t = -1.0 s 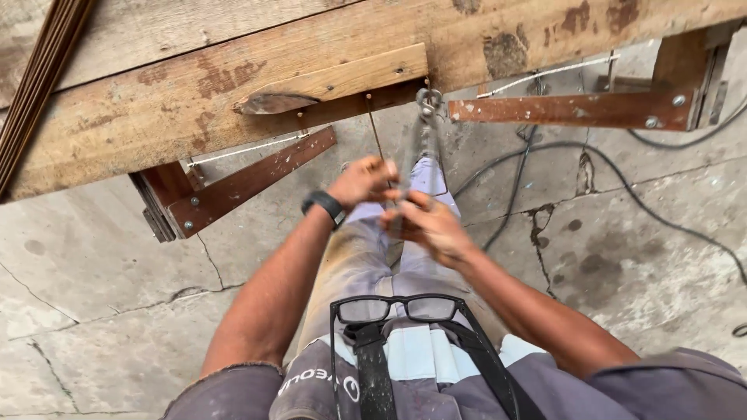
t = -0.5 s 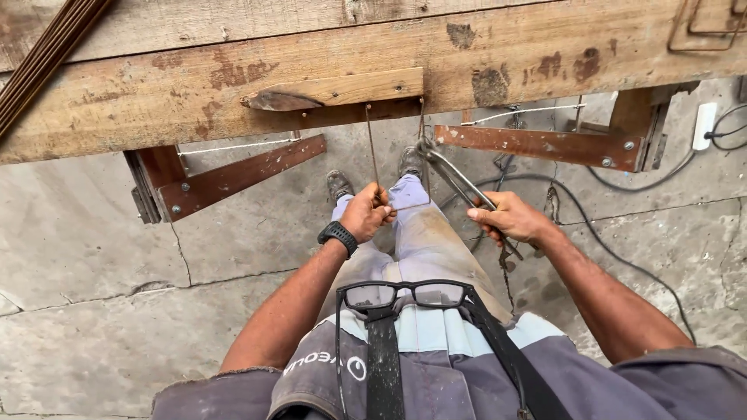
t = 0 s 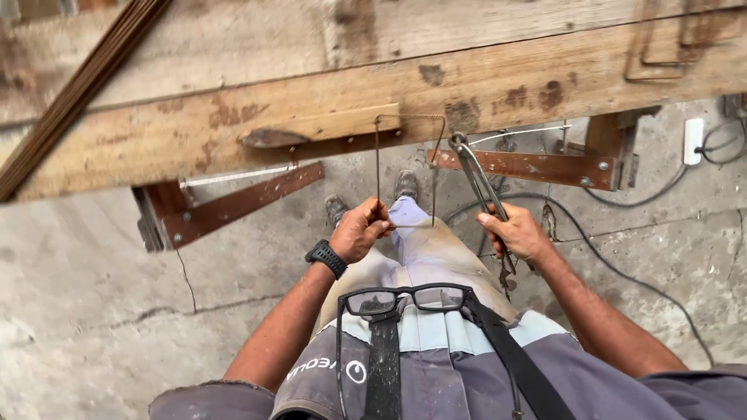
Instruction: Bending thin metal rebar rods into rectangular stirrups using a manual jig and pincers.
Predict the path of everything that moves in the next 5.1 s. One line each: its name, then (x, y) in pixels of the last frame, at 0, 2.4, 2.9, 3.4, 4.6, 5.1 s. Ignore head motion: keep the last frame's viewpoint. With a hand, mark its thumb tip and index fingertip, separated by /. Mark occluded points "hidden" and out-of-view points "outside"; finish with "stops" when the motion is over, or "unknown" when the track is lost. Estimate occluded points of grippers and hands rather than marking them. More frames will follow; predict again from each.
long steel pincers: (481, 189) hidden hidden (468, 194) (458, 204) (450, 171)
thin rusty rebar rod: hidden (20, 76) hidden hidden (229, 156) (230, 163)
left hand: (387, 223)/(389, 219) (31, 78)/(59, 74) (243, 132)/(237, 129) (252, 155)/(247, 151) (262, 158)/(233, 134) (263, 159)/(238, 140)

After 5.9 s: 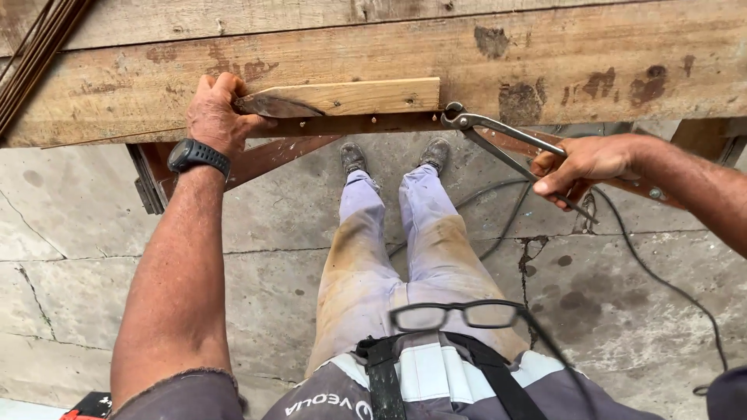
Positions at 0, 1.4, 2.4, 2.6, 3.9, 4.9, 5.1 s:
long steel pincers: (511, 149) (489, 189) (502, 191) (509, 187) (538, 61) (518, 157) (513, 149)
thin rusty rebar rod: (239, 125) (190, 134) (161, 118) (182, 114) (459, 118) (500, 117) (497, 113)
left hand: (268, 119)/(244, 93) (274, 121)/(257, 108) (254, 116)/(235, 121) (263, 105)/(242, 120) (295, 124)/(295, 128) (303, 121)/(321, 141) (303, 124)/(319, 144)
right hand: (533, 190)/(552, 189) (450, 236)/(439, 217) (470, 229)/(467, 235) (479, 224)/(477, 230) (554, 115)/(567, 124) (550, 176)/(526, 173) (548, 166)/(523, 168)

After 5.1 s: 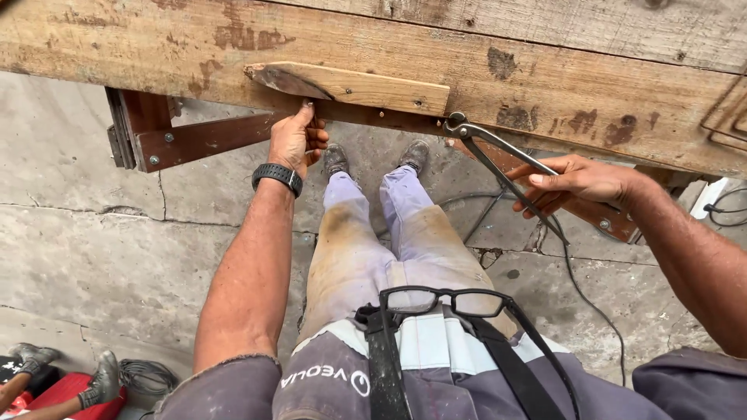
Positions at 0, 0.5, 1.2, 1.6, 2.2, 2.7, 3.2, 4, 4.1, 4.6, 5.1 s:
long steel pincers: (504, 163) (484, 165) (399, 172) (395, 168) (469, 193) (480, 198) (471, 164) (521, 137) (545, 119) (472, 75) (489, 64)
thin rusty rebar rod: (496, 128) (464, 126) (434, 143) (432, 147) (434, 158) (440, 158) (440, 168) (457, 140) (428, 131) (426, 115) (447, 112)
left hand: (309, 103)/(321, 125) (309, 100)/(321, 123) (313, 94)/(322, 120) (313, 95)/(324, 119) (315, 96)/(327, 120) (319, 106)/(325, 122) (318, 104)/(322, 115) (384, 174)/(384, 188) (402, 213)/(398, 234) (385, 175)/(389, 163) (376, 131)/(386, 157)
right hand: (533, 184)/(509, 182) (491, 228)/(495, 223) (351, 198)/(358, 197) (345, 189)/(351, 187) (431, 215)/(430, 213) (433, 212)/(434, 217) (448, 208)/(451, 204) (551, 191)/(559, 187) (569, 178)/(579, 173) (494, 126)/(503, 128) (491, 115)/(507, 114)

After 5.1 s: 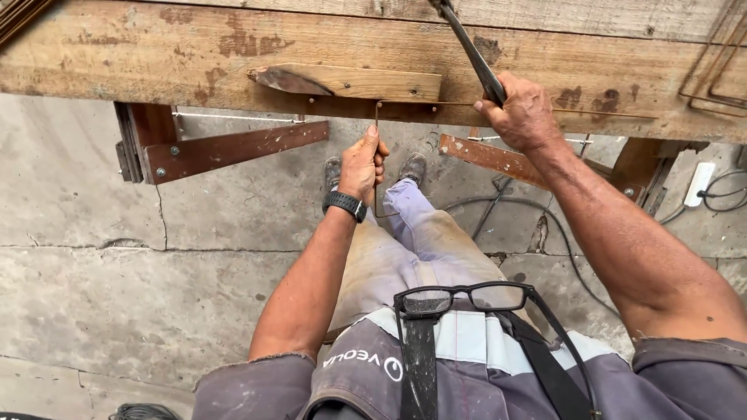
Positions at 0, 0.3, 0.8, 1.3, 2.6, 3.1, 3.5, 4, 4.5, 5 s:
long steel pincers: (473, 56) (481, 57) (489, 71) (492, 165) (480, 160) (403, 171) (398, 170) (457, 183) (534, 117) (455, 104)
thin rusty rebar rod: (438, 104) (436, 106) (434, 107) (434, 106) (418, 108) (403, 154) (398, 158) (401, 163) (453, 159) (367, 139)
left hand: (372, 127)/(384, 152) (371, 126)/(381, 152) (372, 108)/(388, 130) (372, 106)/(387, 128) (371, 105)/(384, 133) (373, 105)/(385, 134) (375, 107)/(384, 139) (371, 111)/(381, 139) (395, 104)/(396, 110) (308, 98)/(312, 135)
right hand: (479, 103)/(494, 101) (477, 107)/(491, 104) (487, 115)/(512, 118) (511, 187)/(499, 184) (498, 223)/(506, 223) (357, 216)/(358, 216) (357, 210)/(353, 205) (421, 220)/(425, 219) (485, 176)/(488, 170) (472, 173)/(482, 175)

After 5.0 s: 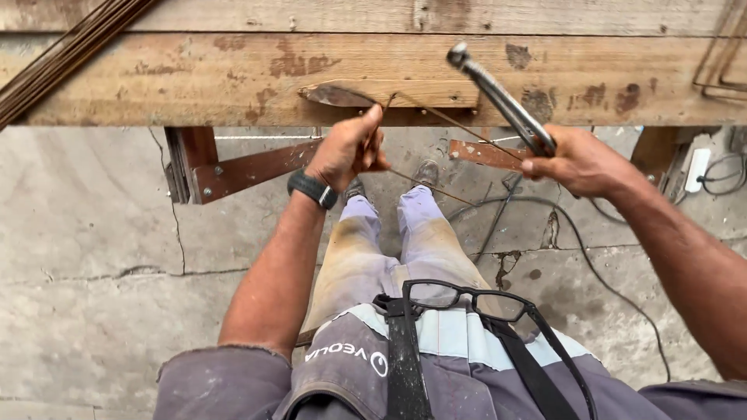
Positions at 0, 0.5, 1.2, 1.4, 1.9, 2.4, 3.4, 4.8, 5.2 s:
long steel pincers: (504, 103) (504, 56) (539, 74) (560, 129) (541, 144) (532, 141) (437, 167) (497, 124) (511, 119)
thin rusty rebar rod: (426, 140) (417, 135) (420, 134) (418, 134) (422, 133) (419, 133) (415, 128) (416, 137) (423, 129)
left hand: (375, 106)/(376, 140) (351, 115)/(362, 153) (357, 116)/(379, 138) (355, 114)/(378, 139) (355, 115)/(366, 137) (353, 116)/(364, 136) (350, 111)/(378, 133) (348, 131)/(361, 160) (350, 119)/(368, 144)
right hand: (524, 165)/(534, 167) (499, 114)/(513, 108) (548, 127)/(552, 134) (589, 160)/(568, 153) (581, 159)/(553, 166) (564, 170)/(575, 185) (394, 203)/(395, 203) (474, 168)/(477, 170) (480, 168)/(486, 161)

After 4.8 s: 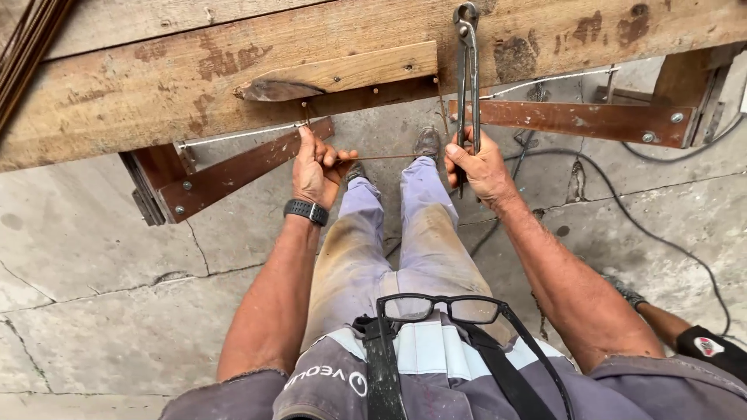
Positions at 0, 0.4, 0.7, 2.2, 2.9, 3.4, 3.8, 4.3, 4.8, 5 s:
long steel pincers: (467, 91) (475, 85) (494, 55) (452, 22) (523, 112) (515, 104) (495, 123) (398, 147) (457, 167) (496, 191)
thin rusty rebar rod: (376, 123) (377, 114) (373, 98) (408, 144) (408, 141) (408, 139) (408, 138) (408, 140) (410, 139) (416, 149)
left hand: (300, 128)/(321, 158) (296, 117)/(322, 140) (279, 100)/(310, 120) (373, 102)/(385, 124) (370, 102)/(386, 121) (369, 102)/(384, 121) (370, 101)/(386, 120) (373, 97)/(392, 121) (403, 192)/(397, 178) (401, 201)/(396, 187)
right hand: (447, 146)/(452, 147) (447, 149)/(455, 139) (457, 126)/(468, 111) (452, 79)/(474, 63) (565, 135)/(539, 139) (563, 116)/(538, 128) (517, 192)/(526, 193) (346, 193)/(348, 187) (443, 217)/(439, 213) (498, 217)/(499, 213)

